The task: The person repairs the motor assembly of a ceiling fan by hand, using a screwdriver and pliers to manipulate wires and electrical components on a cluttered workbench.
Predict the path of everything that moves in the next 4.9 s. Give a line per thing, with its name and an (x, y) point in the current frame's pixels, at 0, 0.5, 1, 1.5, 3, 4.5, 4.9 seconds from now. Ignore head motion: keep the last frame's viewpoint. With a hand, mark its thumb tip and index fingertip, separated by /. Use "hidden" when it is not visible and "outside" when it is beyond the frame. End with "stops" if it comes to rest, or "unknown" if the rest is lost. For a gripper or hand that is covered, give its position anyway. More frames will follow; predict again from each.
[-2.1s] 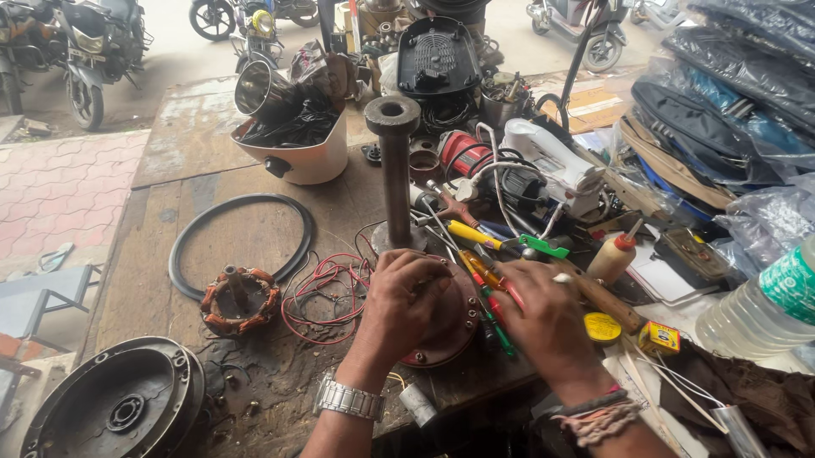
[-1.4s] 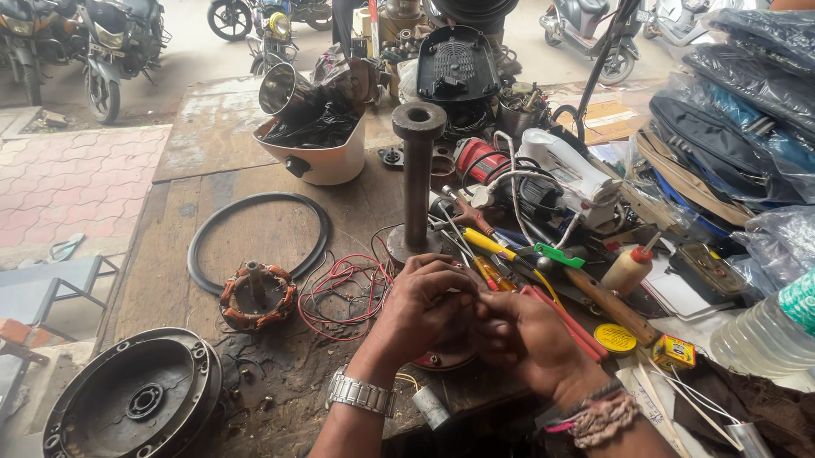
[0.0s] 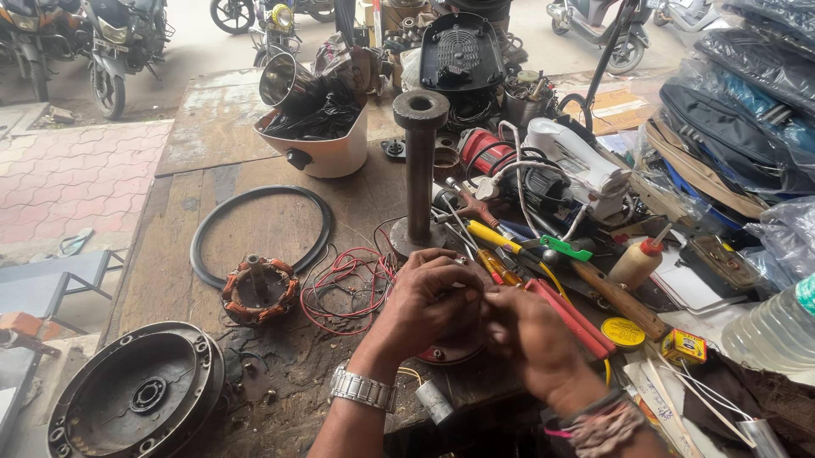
left hand: (473, 297)/(474, 284) (471, 295)/(471, 282) (472, 300)/(473, 287) (471, 291)/(469, 282) (471, 291)/(469, 267) (439, 305)/(443, 253) (441, 304)/(442, 251)
right hand: (496, 290)/(482, 295) (493, 301)/(487, 279) (488, 292)/(483, 291) (487, 301)/(489, 282) (491, 287)/(482, 282) (478, 294)/(472, 282) (474, 295)/(474, 286)

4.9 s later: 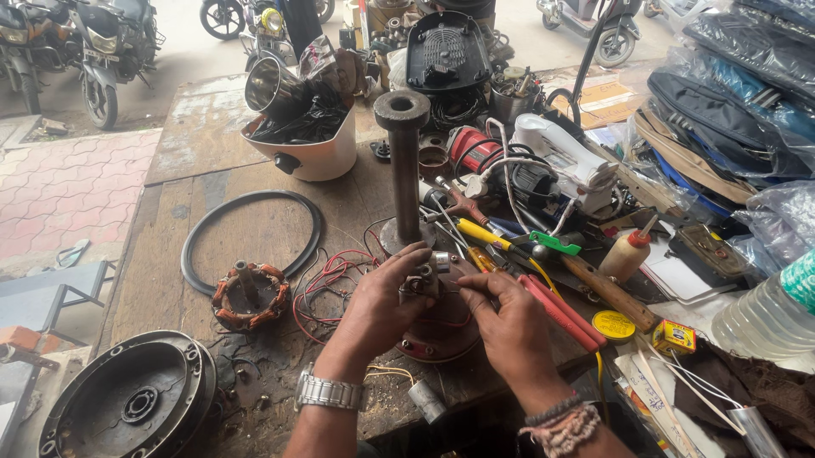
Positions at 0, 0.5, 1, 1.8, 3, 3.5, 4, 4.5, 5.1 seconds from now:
left hand: (430, 302)/(429, 250) (431, 299)/(423, 250) (433, 301)/(425, 251) (430, 304)/(424, 251) (429, 306)/(425, 254) (430, 307)/(428, 254) (433, 300)/(424, 253) (435, 302)/(426, 253) (455, 310)/(455, 265)
right hand: (463, 292)/(463, 283) (471, 296)/(467, 285) (462, 288)/(464, 285) (458, 286)/(462, 286) (449, 296)/(452, 286) (447, 295)/(441, 276) (537, 256)/(536, 241) (520, 316)/(520, 309) (532, 337)/(529, 308)

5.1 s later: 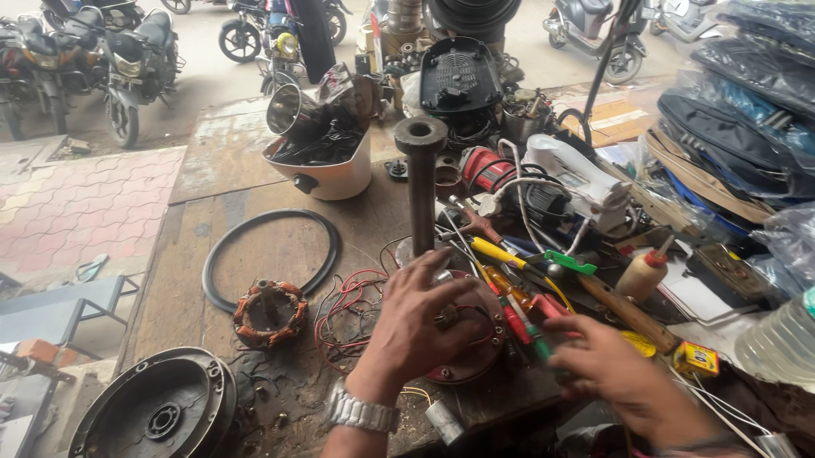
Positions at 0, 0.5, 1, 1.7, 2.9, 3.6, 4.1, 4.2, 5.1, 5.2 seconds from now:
green-handled screwdriver: (532, 336) (557, 359) (499, 351) (511, 347) (495, 303) (493, 285) (556, 339) (543, 340) (501, 348) (499, 346)
left hand: (474, 329)/(474, 284) (482, 307)/(478, 299) (472, 304)/(473, 298) (467, 287)/(468, 288) (453, 324)/(449, 273) (455, 324)/(459, 279) (485, 297)/(483, 286) (476, 298)/(476, 289) (473, 293)/(466, 294) (473, 293)/(467, 293)
right hand: (550, 357)/(546, 327) (550, 329)/(524, 323) (500, 366)/(494, 345) (494, 351)/(502, 333) (467, 305)/(467, 288) (468, 296)/(475, 276) (541, 339)/(539, 320) (534, 344)/(533, 326) (489, 350)/(491, 332) (490, 351)/(489, 332)

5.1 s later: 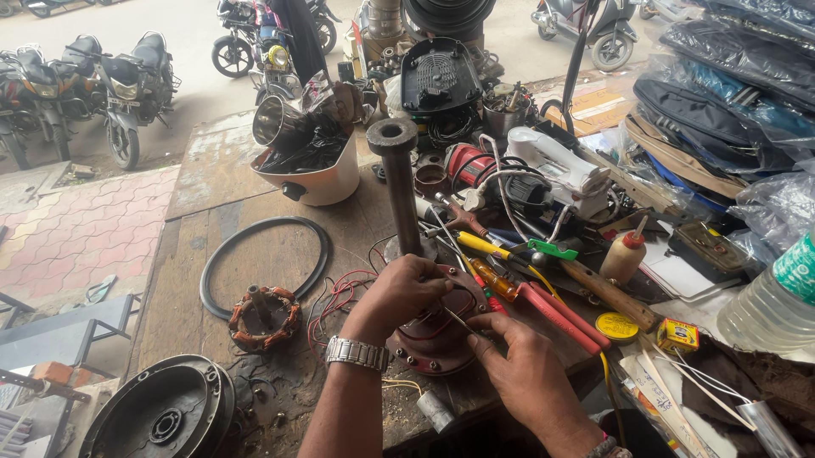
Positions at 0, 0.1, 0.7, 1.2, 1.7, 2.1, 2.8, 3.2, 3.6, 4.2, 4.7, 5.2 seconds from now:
right hand: (469, 338)/(472, 321) (470, 339)/(470, 321) (470, 336)/(468, 315) (470, 335)/(470, 316) (472, 329)/(482, 327) (464, 337)/(482, 301) (472, 336)/(474, 316) (469, 337)/(470, 315) (471, 331)/(472, 314) (466, 325)/(482, 304) (468, 324)/(480, 320) (466, 328)/(470, 316)

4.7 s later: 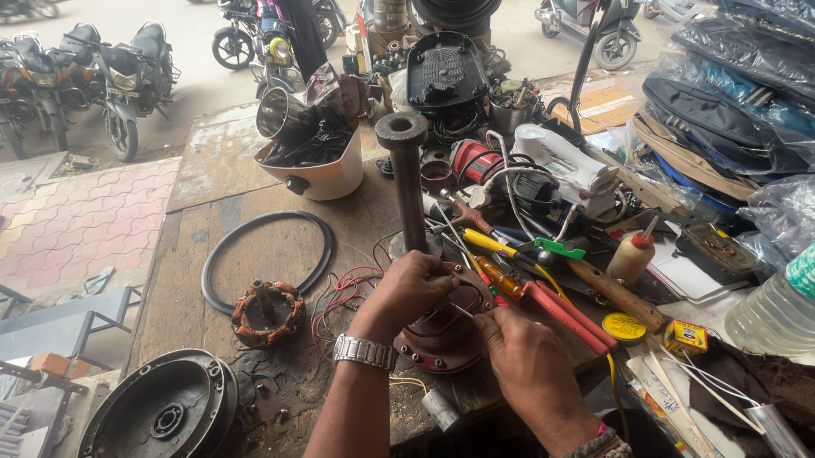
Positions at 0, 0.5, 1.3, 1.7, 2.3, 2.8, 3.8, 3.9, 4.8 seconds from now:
left hand: (457, 280)/(454, 277) (457, 280)/(454, 279) (457, 284)/(452, 281) (457, 285)/(454, 279) (458, 284)/(455, 278) (458, 283)/(455, 278) (458, 284)/(451, 280) (462, 282)/(449, 278) (440, 310)/(435, 264)
right hand: (477, 321)/(488, 318) (475, 325)/(479, 313) (476, 320)/(472, 311) (474, 330)/(476, 315) (471, 323)/(470, 309) (474, 334)/(470, 311) (471, 328)/(469, 321) (471, 336)/(474, 320) (462, 307)/(460, 278)

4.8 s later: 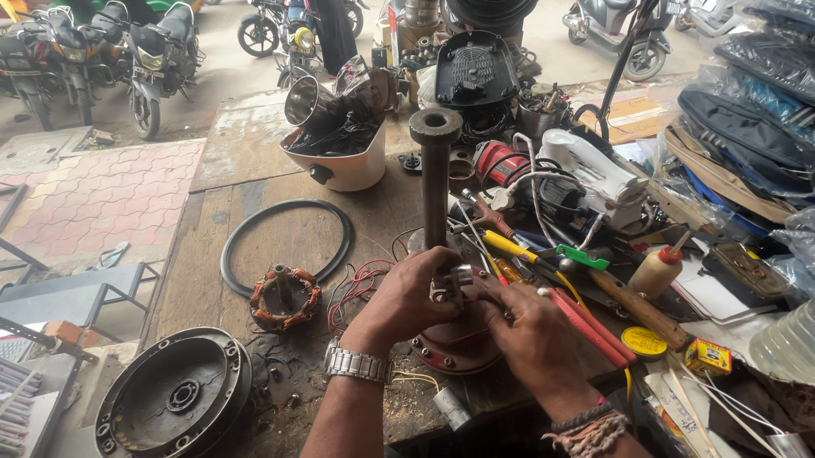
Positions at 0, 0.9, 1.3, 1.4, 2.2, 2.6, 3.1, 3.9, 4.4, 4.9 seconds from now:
green-handled screwdriver: (504, 314) (557, 320) (572, 316) (572, 319) (564, 329) (562, 329) (578, 309) (540, 320) stops
tangle of red and black wires: (359, 291) (386, 301) (386, 297) (373, 277) (350, 249) stops
grey capacitor with yellow leads: (452, 408) (452, 408) (452, 408) (452, 408) (452, 408) (452, 408) (452, 408) (452, 408) (480, 411) (548, 268)
left hand: (460, 309)/(457, 264) (403, 285)/(386, 277) (376, 298)/(376, 280) (350, 262)/(341, 252) (421, 309)/(419, 241) (466, 338)/(483, 285) (475, 327)/(468, 272) (486, 311)/(455, 261) (483, 308)/(450, 262) (484, 326)/(464, 267)
right hand: (482, 309)/(481, 279) (532, 307)/(524, 300) (550, 308)/(542, 298) (551, 310)/(542, 299) (551, 325)/(542, 294) (549, 328)/(541, 294) (559, 319)/(556, 287) (533, 339)/(540, 318) (486, 427)/(496, 409) (552, 285)/(553, 273)

